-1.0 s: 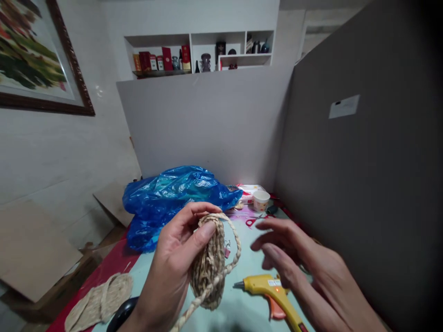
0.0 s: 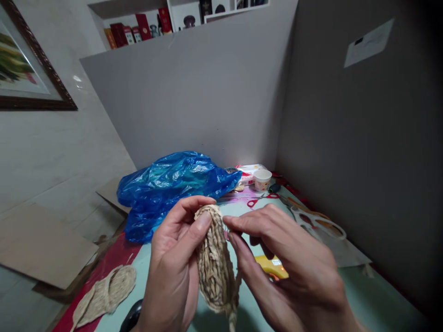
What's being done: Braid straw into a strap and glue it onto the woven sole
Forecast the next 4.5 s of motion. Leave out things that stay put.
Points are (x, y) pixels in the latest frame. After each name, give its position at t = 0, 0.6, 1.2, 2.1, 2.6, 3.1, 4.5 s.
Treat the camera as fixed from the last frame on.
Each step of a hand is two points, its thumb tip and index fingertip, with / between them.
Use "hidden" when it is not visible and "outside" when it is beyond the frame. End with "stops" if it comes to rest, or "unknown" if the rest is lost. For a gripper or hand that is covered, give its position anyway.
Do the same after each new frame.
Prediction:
woven straw sole: (215, 260) (214, 260) (217, 256) (214, 253) (218, 235) (239, 226) (238, 233)
braided straw strap: (237, 281) (237, 292) (244, 305) (256, 315) (271, 311) (299, 286) (319, 301)
left hand: (213, 208)/(210, 200) (209, 208)/(205, 200) (208, 207)/(204, 201) (207, 207)/(200, 206) (217, 203)/(206, 198) (147, 180)/(138, 175) (170, 180)/(185, 171)
right hand: (239, 238)/(224, 231) (232, 238)/(217, 228) (230, 237)/(210, 228) (222, 236)/(210, 232) (228, 229)/(218, 216) (240, 213)/(232, 205) (239, 220)/(231, 214)

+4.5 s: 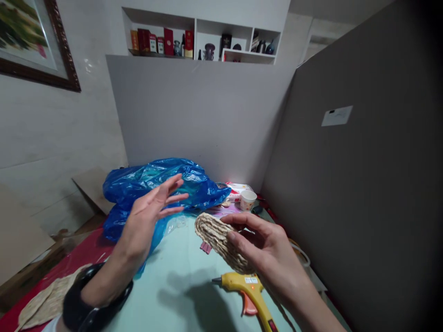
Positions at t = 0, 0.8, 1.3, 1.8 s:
woven straw sole: (223, 242) (210, 250) (219, 277) (248, 327)
braided straw strap: (278, 304) (250, 271) (244, 237) (315, 302)
left hand: (175, 185)/(186, 179) (205, 216)/(203, 223) (219, 235)/(213, 245) (249, 273)/(245, 261)
right hand: (226, 230)/(220, 225) (228, 240)/(223, 231) (266, 237)/(250, 235) (243, 233)/(234, 232)

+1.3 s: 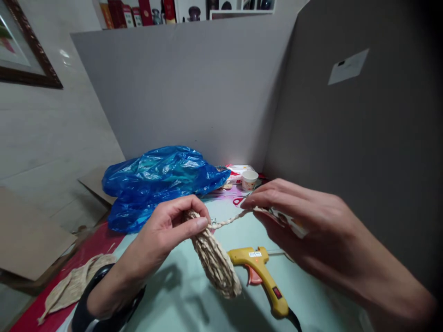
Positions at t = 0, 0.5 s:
woven straw sole: (215, 258) (246, 302)
braided straw strap: (239, 216) (318, 273)
left hand: (212, 217)/(208, 227) (246, 251)/(243, 239)
right hand: (263, 214)/(245, 213) (240, 212)/(230, 213)

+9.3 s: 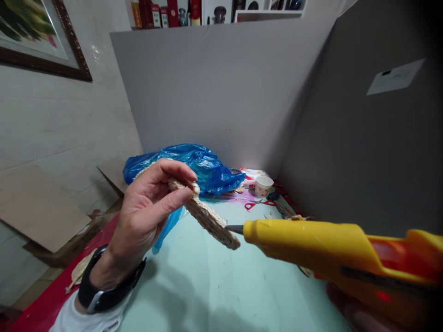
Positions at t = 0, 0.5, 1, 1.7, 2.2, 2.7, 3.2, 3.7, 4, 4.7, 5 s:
woven straw sole: (208, 219) (195, 204) (194, 232) (217, 265) (220, 259) (222, 252) (223, 247) (221, 239) (223, 238) (244, 253) (245, 264)
yellow hot glue gun: hidden (278, 237) (249, 265) (264, 292) stops
braided straw strap: (195, 188) (181, 177) (198, 195) (232, 228) (226, 234) (227, 232) (230, 229) (231, 226) (233, 225) (289, 258) (306, 266)
left hand: (193, 185)/(194, 178) (184, 174)/(184, 167) (193, 191)/(194, 190) (223, 217)/(222, 221) (223, 217)/(227, 227) (222, 213)/(226, 221) (224, 212)/(227, 215) (221, 206)/(225, 206) (220, 205)/(223, 203) (243, 230)/(245, 236) (252, 245)/(252, 252)

